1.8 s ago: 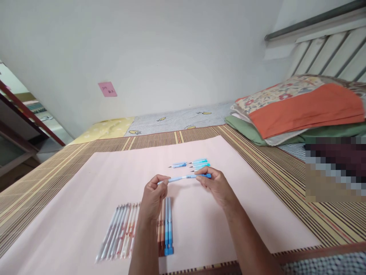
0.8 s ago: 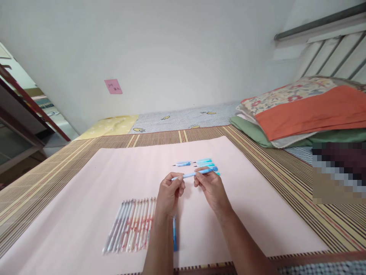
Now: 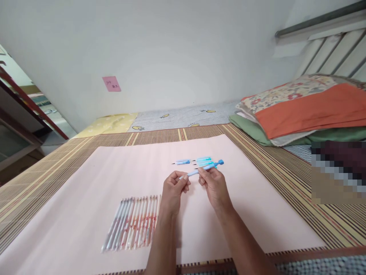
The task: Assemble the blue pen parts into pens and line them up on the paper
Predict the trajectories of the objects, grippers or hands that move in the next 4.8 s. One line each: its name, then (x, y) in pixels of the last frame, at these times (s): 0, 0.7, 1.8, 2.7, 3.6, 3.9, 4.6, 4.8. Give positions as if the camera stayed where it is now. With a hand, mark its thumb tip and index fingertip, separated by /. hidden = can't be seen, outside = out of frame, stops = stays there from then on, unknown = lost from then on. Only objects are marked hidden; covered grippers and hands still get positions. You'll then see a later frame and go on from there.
blue pen: (198, 171) (198, 171) (200, 170) (190, 170) (189, 176) (190, 188) (185, 209) (181, 211)
left hand: (189, 174)/(187, 179) (190, 173)/(189, 180) (193, 174)/(191, 175) (180, 170)/(179, 169) (181, 169)/(180, 173) (173, 181)/(176, 181) outside outside
right hand: (199, 167)/(202, 173) (197, 171)/(196, 169) (201, 166)/(199, 171) (213, 162)/(194, 165) (192, 183)/(191, 185) (192, 197)/(192, 205) (182, 209)/(184, 203) (179, 207)/(182, 201)

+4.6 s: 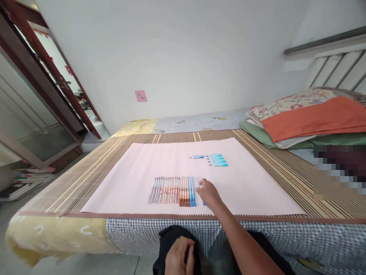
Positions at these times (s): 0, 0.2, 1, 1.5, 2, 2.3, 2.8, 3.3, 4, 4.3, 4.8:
light blue pen front barrel: (198, 156) (198, 156) (198, 156) (198, 156) (198, 156) (198, 156) (198, 156) (198, 155) (199, 157) (199, 159) (203, 162)
blue pen rear barrel: (199, 157) (199, 157) (199, 157) (199, 157) (199, 157) (199, 157) (199, 157) (199, 157) (200, 159) (199, 161) (204, 164)
white pen refill: (194, 157) (194, 157) (194, 157) (194, 157) (194, 157) (194, 157) (194, 157) hidden hidden hidden (201, 167)
left hand: (191, 243)/(195, 247) (191, 242)/(195, 246) (191, 245)/(195, 250) (193, 247)/(198, 252) (196, 250)/(200, 255) (200, 249)/(204, 253) (185, 190)/(185, 190) (195, 157)/(197, 154) (194, 159)/(195, 158) (192, 161)/(195, 160) (196, 165)/(198, 165)
right hand: (198, 188)/(199, 185) (196, 186)/(197, 184) (199, 204)/(196, 203) (197, 204)/(195, 203) (197, 204)/(194, 204) (201, 198)/(198, 195) (206, 172)/(204, 175) (204, 173)/(202, 176) (201, 177)/(199, 180) (200, 177)/(199, 180) (204, 175)/(203, 178)

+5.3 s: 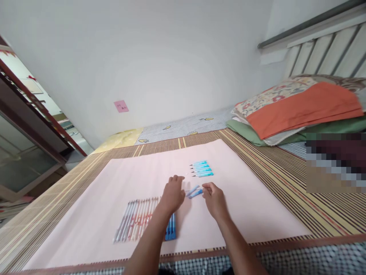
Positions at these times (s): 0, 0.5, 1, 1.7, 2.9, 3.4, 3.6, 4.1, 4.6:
light blue pen front barrel: (193, 190) (193, 190) (193, 190) (196, 195) (165, 178) (173, 175) (169, 176) (170, 178) (172, 179)
white pen refill: (194, 189) (193, 190) (192, 190) (198, 189) (190, 191) (187, 186) (187, 182) (187, 172) (183, 176)
left hand: (180, 190)/(184, 180) (163, 182)/(164, 181) (167, 182)/(169, 181) (194, 198)/(195, 198) (167, 179)/(172, 180) (171, 179)/(173, 177) (169, 177)/(170, 180) stops
right hand: (204, 188)/(201, 187) (206, 188)/(204, 187) (206, 191)/(204, 194) (207, 189)/(204, 191) (198, 191)/(195, 189) (194, 189)/(192, 192) (193, 184)/(192, 185) (194, 168)/(196, 173) (190, 172)/(193, 177)

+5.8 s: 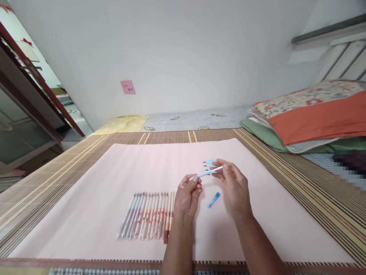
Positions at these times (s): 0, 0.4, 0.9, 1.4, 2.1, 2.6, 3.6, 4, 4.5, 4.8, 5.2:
light blue pen front barrel: (200, 176) (199, 176) (202, 175) (196, 176) (207, 183) (182, 175) (187, 177) (186, 175) stops
blue pen rear barrel: (214, 200) (214, 200) (214, 200) (214, 200) (214, 200) (214, 200) (214, 200) (214, 200) (215, 199) (212, 188) (213, 186)
white pen refill: (214, 170) (213, 171) (215, 169) (207, 173) (211, 176) (179, 164) (186, 163) (181, 163) (179, 163) stops
left hand: (199, 177)/(196, 177) (202, 179)/(197, 176) (196, 173)/(197, 181) (199, 176)/(195, 174) (209, 189)/(206, 188) (191, 181)/(191, 177) (200, 178)/(198, 180) (200, 178)/(196, 180) (200, 177)/(196, 175) stops
right hand: (223, 164)/(217, 160) (221, 165)/(217, 167) (226, 164)/(220, 166) (211, 168)/(208, 174) (212, 169)/(206, 171) (204, 170)/(202, 173) (199, 180)/(198, 182) (209, 185)/(204, 184) (220, 197)/(216, 200) (217, 186)/(214, 185) (216, 187)/(213, 185)

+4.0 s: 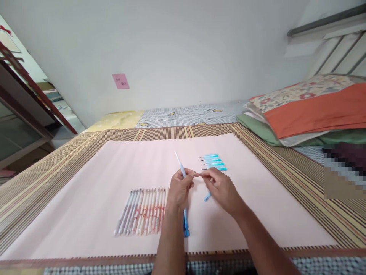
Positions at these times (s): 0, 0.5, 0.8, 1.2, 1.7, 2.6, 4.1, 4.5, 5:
light blue pen front barrel: (182, 170) (181, 170) (180, 171) (180, 171) (181, 172) (186, 173) (204, 176) (202, 180) (212, 185)
blue pen rear barrel: (208, 196) (211, 192) (209, 182) (210, 180) (209, 180) (209, 180) (230, 170) (238, 169) (232, 168)
white pen refill: (178, 158) (176, 159) (174, 160) (174, 160) (175, 161) (182, 162) (212, 169) (213, 173) (217, 179)
left hand: (196, 172)/(193, 175) (196, 172)/(193, 170) (196, 172)/(191, 171) (196, 171)/(192, 172) (196, 172)/(192, 172) (202, 175)/(197, 175) (207, 176)/(208, 182) (208, 180)/(208, 185) (215, 181)/(221, 191)
right hand: (206, 179)/(200, 178) (216, 190)/(212, 193) (213, 180)/(210, 179) (213, 181)/(210, 179) (213, 180)/(211, 178) (209, 181)/(207, 180) (226, 171)/(227, 171) (230, 169)/(232, 167) (226, 170)/(222, 167)

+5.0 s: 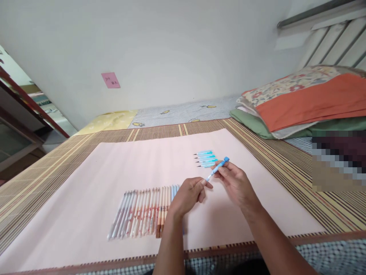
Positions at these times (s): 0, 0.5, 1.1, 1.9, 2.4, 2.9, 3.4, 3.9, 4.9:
light blue pen front barrel: (205, 183) (208, 183) (196, 187) (188, 176) (186, 172) (181, 170) (191, 173) (196, 177) (186, 172)
blue pen rear barrel: (220, 166) (223, 165) (218, 171) (221, 168) (196, 170) (188, 172) (197, 176) (202, 180) (195, 172)
white pen refill: (210, 176) (214, 175) (202, 181) (191, 165) (186, 160) (178, 159) (193, 162) (201, 169) (185, 160)
left hand: (207, 178)/(214, 188) (210, 180)/(216, 190) (197, 187)/(200, 192) (197, 175)/(194, 178) (198, 172)/(195, 173) (187, 165)/(188, 168) (200, 174)/(200, 172) (206, 179)/(206, 179) (197, 172)/(195, 171)
right hand: (218, 166)/(215, 164) (221, 165)/(219, 166) (214, 169)/(217, 172) (217, 167)/(221, 168) (197, 173)/(198, 180) (211, 182)/(213, 185) (211, 170)/(212, 171) (212, 168)/(209, 168) (192, 181)/(194, 181)

